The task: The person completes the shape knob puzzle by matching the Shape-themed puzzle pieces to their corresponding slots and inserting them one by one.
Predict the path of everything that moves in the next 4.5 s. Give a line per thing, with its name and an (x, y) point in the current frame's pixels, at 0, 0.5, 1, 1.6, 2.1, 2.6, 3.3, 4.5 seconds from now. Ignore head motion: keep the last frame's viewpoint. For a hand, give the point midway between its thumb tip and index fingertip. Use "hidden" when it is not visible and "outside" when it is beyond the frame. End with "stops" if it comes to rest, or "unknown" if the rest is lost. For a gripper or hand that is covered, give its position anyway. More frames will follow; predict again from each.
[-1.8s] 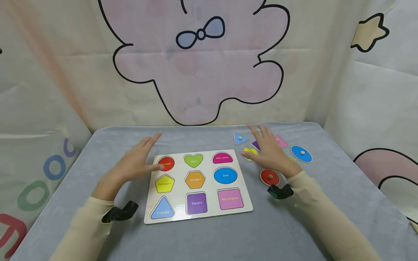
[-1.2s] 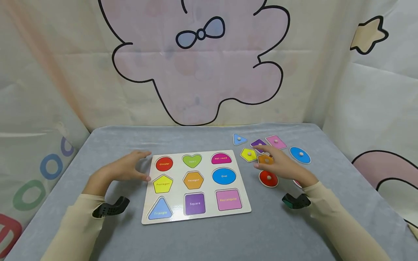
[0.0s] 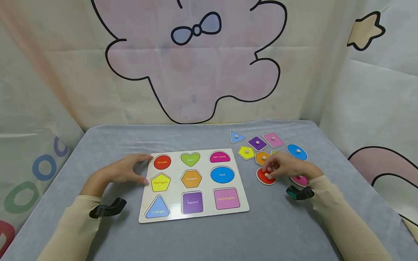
red circle puzzle piece: (266, 176) (266, 176) (264, 174) (261, 169) (254, 165) (245, 160) (226, 156) (192, 156)
right hand: (269, 177) (270, 177) (268, 174) (266, 169) (259, 165) (249, 160) (229, 157) (194, 156)

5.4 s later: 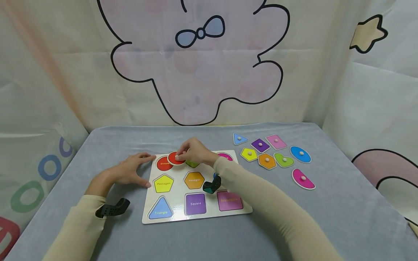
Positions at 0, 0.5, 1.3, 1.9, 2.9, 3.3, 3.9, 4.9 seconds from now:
red circle puzzle piece: (176, 158) (172, 159) (165, 160) stops
right hand: (178, 158) (173, 158) (166, 160) (165, 162) (165, 163) (165, 163) (164, 163) (169, 155)

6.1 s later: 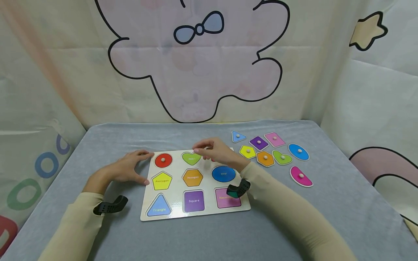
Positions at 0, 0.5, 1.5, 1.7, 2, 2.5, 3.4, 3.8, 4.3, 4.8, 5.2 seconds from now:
green heart puzzle piece: (282, 158) (282, 158) (282, 158) (282, 158) (282, 158) (281, 158) (281, 149) (278, 148) (274, 148) (268, 148) (265, 148)
right hand: (196, 150) (217, 149) (260, 140) (267, 139) (278, 145) (285, 159) (286, 149) (283, 148) (279, 148) (274, 148) (271, 149)

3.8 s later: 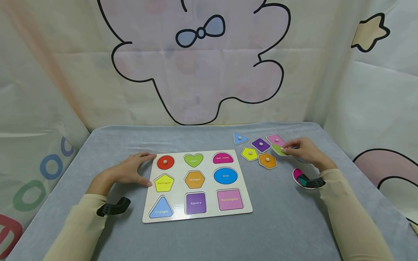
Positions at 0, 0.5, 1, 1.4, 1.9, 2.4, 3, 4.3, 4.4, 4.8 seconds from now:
green heart puzzle piece: (280, 150) (276, 150) (270, 150) (267, 150) (260, 149) (245, 148) (223, 148) (192, 156) stops
right hand: (285, 150) (281, 150) (276, 150) (273, 151) (265, 150) (251, 148) (229, 148) (197, 156) stops

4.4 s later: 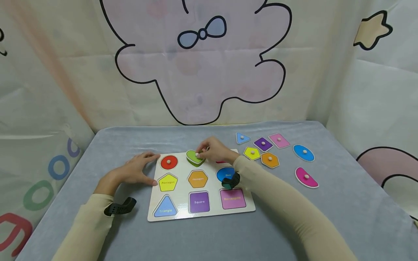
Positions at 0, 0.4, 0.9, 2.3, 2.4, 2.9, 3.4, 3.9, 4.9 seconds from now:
right hand: (198, 156) (199, 156) (198, 158) (198, 158) (198, 156) (208, 151) (229, 151) (253, 155) (299, 168)

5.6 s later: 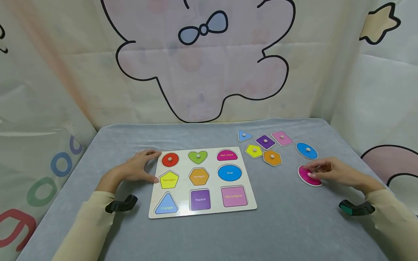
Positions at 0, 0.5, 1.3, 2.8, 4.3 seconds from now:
magenta semicircle puzzle piece: (310, 175) (309, 175) (308, 175) (283, 158) (251, 148)
right hand: (312, 174) (313, 176) (314, 174) (288, 158) (257, 147)

